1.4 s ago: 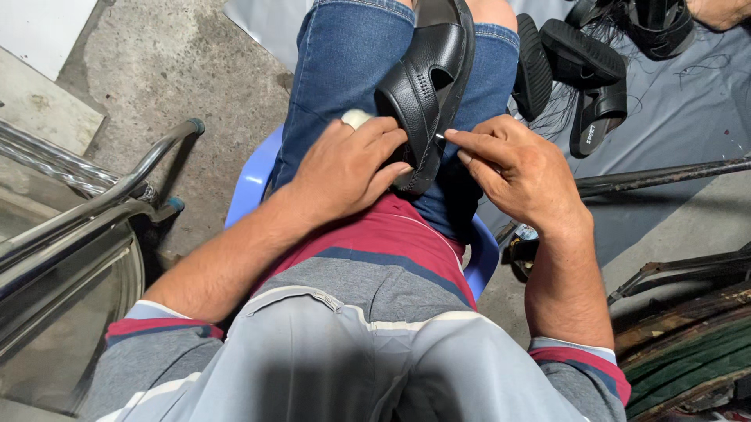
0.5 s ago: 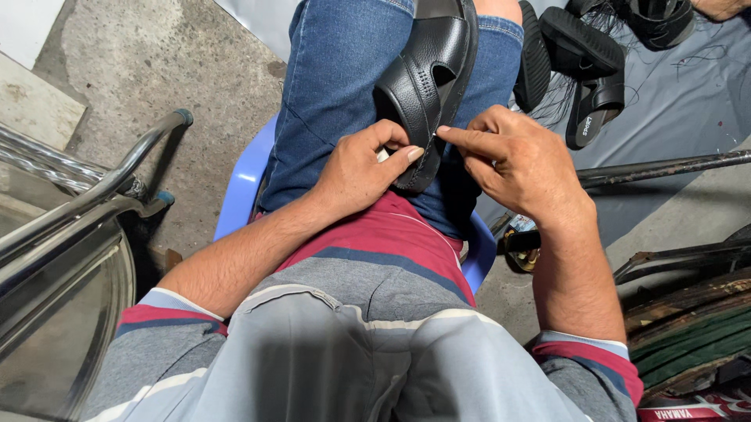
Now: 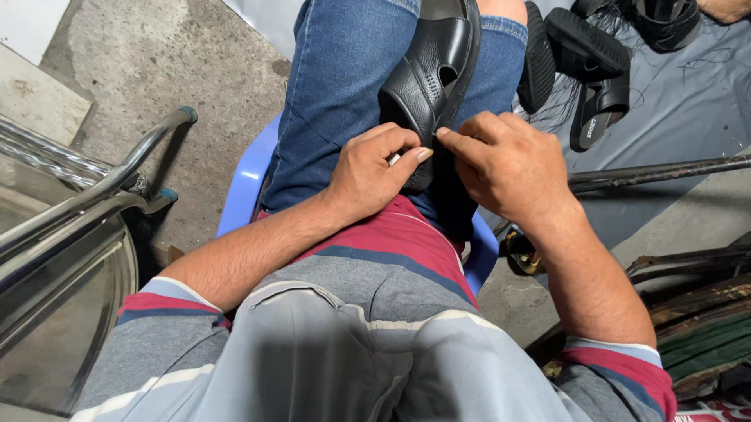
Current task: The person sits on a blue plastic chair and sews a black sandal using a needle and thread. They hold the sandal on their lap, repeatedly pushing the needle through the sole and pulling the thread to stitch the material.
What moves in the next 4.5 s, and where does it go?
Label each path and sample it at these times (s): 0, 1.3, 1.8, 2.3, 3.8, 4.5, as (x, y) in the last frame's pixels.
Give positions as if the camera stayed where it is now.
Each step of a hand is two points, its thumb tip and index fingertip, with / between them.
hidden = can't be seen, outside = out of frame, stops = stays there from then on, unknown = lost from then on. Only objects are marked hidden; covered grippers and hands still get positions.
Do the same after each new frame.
brass-handled sewing awl: hidden hidden hidden hidden (520, 142) (484, 157)
left hand: (425, 149)/(423, 148) (404, 153)/(414, 144) (409, 158)/(433, 129) (451, 174)/(454, 118) (390, 167)/(400, 127) (401, 168)/(400, 122)
right hand: (466, 148)/(445, 139) (457, 143)/(449, 140) (466, 157)/(445, 140) (520, 169)/(492, 137) (502, 147)/(518, 123) (457, 142)/(457, 133)

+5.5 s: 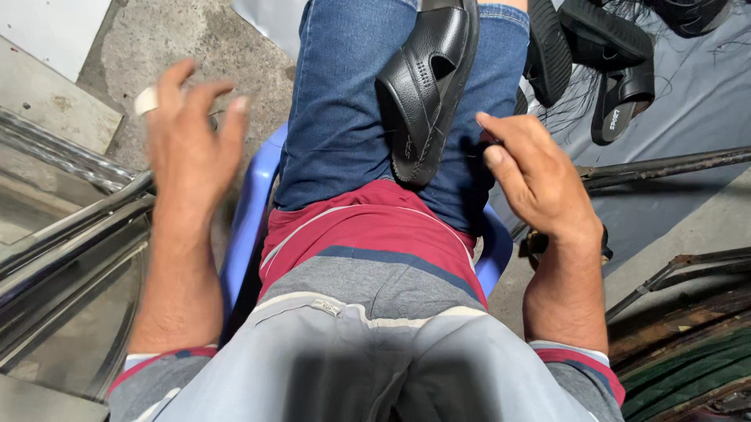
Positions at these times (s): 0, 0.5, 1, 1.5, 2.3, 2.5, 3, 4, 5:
black cross-strap sandal: (428, 82) (428, 77) (428, 77) (428, 77) (431, 77) (433, 69) (440, 65) (443, 59) (444, 77)
brass-handled sewing awl: (488, 141) (448, 125) (444, 122) (444, 122) hidden hidden hidden hidden hidden
left hand: (244, 101)/(232, 86) (424, 144)/(414, 125) (413, 135)/(411, 133) (412, 136)/(412, 134) (430, 135)/(432, 122) (451, 131)/(443, 112) (461, 131)/(457, 107) (466, 129)/(450, 113) (393, 170)/(400, 167)
right hand: (493, 154)/(482, 117) (466, 138)/(454, 124) (470, 133)/(449, 120) (469, 141)/(450, 125) (474, 134)/(456, 119) (483, 125)/(467, 110) (488, 119)/(469, 107) (479, 112)/(476, 104) (474, 131)/(466, 123)

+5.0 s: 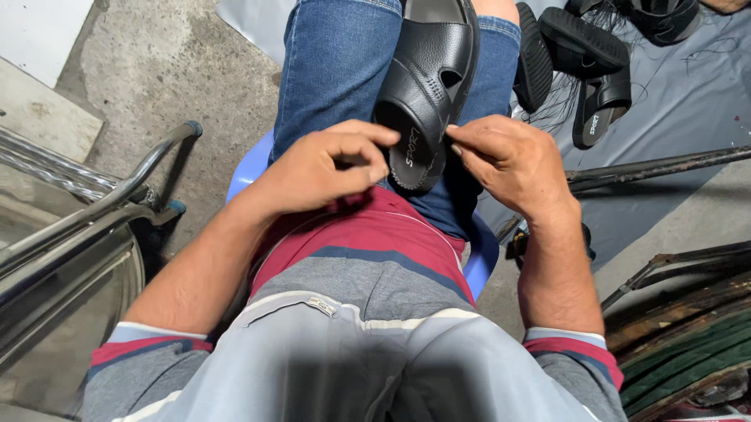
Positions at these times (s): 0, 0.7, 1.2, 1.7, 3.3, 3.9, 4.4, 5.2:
black cross-strap sandal: (427, 87) (419, 90) (415, 95) (418, 93) (417, 99) (417, 99) (412, 96) (426, 90)
brass-handled sewing awl: hidden hidden hidden hidden (470, 162) (474, 156) (474, 151) (450, 181)
left hand: (378, 179)/(385, 175) (407, 155)/(395, 156) (393, 170)/(429, 129) (440, 177)/(445, 142) (380, 161)/(382, 137) (354, 179)/(366, 186) (381, 161)/(384, 133) (400, 167)/(412, 133)
right hand: (458, 140)/(449, 132) (440, 146)/(435, 139) (499, 166)/(471, 132) (504, 184)/(476, 152) (451, 153)/(460, 133) (443, 147)/(444, 147) (443, 144)/(443, 142) (412, 183)/(454, 129)

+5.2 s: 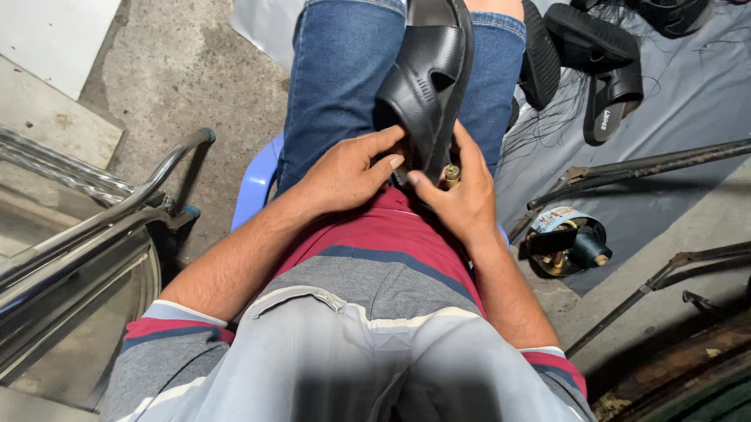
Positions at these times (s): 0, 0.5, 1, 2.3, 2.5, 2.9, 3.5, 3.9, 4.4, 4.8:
black cross-strap sandal: (425, 84) (502, 82) (483, 81) (428, 98) (415, 95) (412, 98) (416, 91) stops
brass-handled sewing awl: (452, 173) (525, 168) (503, 171) (453, 191) (444, 191) (465, 158) (430, 137) (427, 136) hidden hidden
thin black thread: (429, 147) (431, 158) hidden (385, 154) hidden hidden hidden hidden hidden hidden
left hand: (400, 159)/(412, 127) (408, 150)/(427, 137) (436, 160)/(408, 76) (263, 132)/(285, 139) (200, 132)/(197, 152) (383, 163)/(386, 139) (410, 154)/(406, 149) (413, 158)/(409, 154) (417, 159)/(411, 156) (358, 173)/(366, 169)
right hand: (414, 176)/(455, 122) (508, 165)/(499, 146) (483, 174)/(485, 146) (410, 194)/(465, 150) (405, 199)/(443, 151) (468, 168)/(454, 143) (453, 152)/(436, 137) (453, 156)/(432, 140) (431, 149)/(436, 140) (441, 147)/(432, 141)

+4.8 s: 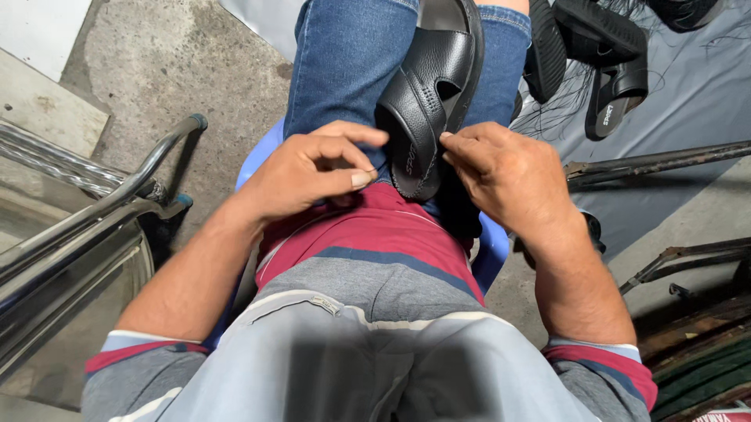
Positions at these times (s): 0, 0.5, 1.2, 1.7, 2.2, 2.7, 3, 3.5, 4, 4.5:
brass-handled sewing awl: hidden hidden hidden (464, 155) (475, 149) (486, 143) (498, 141) (480, 139) (486, 148) (474, 193)
left hand: (366, 179)/(374, 175) (409, 159)/(399, 146) (458, 180)/(459, 138) (423, 176)/(428, 168) (404, 177)/(414, 169) (380, 176)/(387, 176) (273, 213)/(312, 230) (255, 125)/(288, 112) (403, 144)/(404, 149) (294, 128)/(321, 121)
right hand: (453, 152)/(443, 146) (451, 153)/(438, 143) (517, 175)/(491, 136) (452, 164)/(464, 156) unknown

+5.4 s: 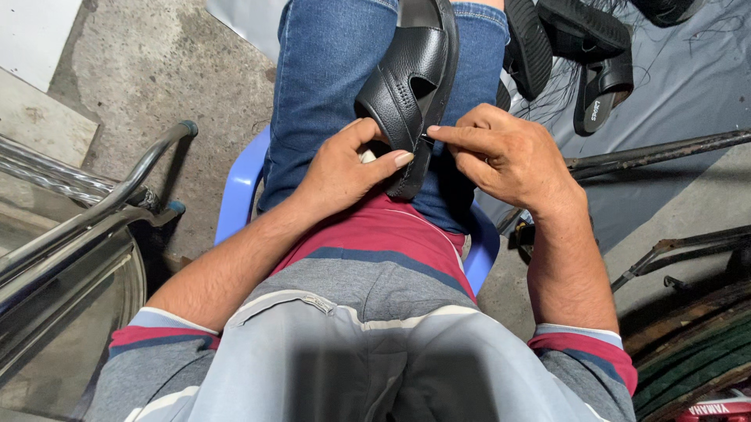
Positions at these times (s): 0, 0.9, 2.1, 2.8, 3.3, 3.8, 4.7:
black cross-strap sandal: (408, 91) (406, 93) (406, 91) (412, 92) (412, 93) (407, 90) (432, 79)
left hand: (405, 159)/(394, 151) (397, 153)/(395, 151) (405, 156)/(407, 157) (354, 175)/(361, 170) (382, 147)/(371, 136) (382, 164)/(417, 122) (454, 162)/(460, 136)
right hand: (464, 148)/(433, 133) (455, 154)/(431, 138) (437, 146)/(426, 138) (443, 147)/(433, 140) (434, 145)/(426, 137) (489, 161)/(458, 127) (509, 166)/(487, 130)

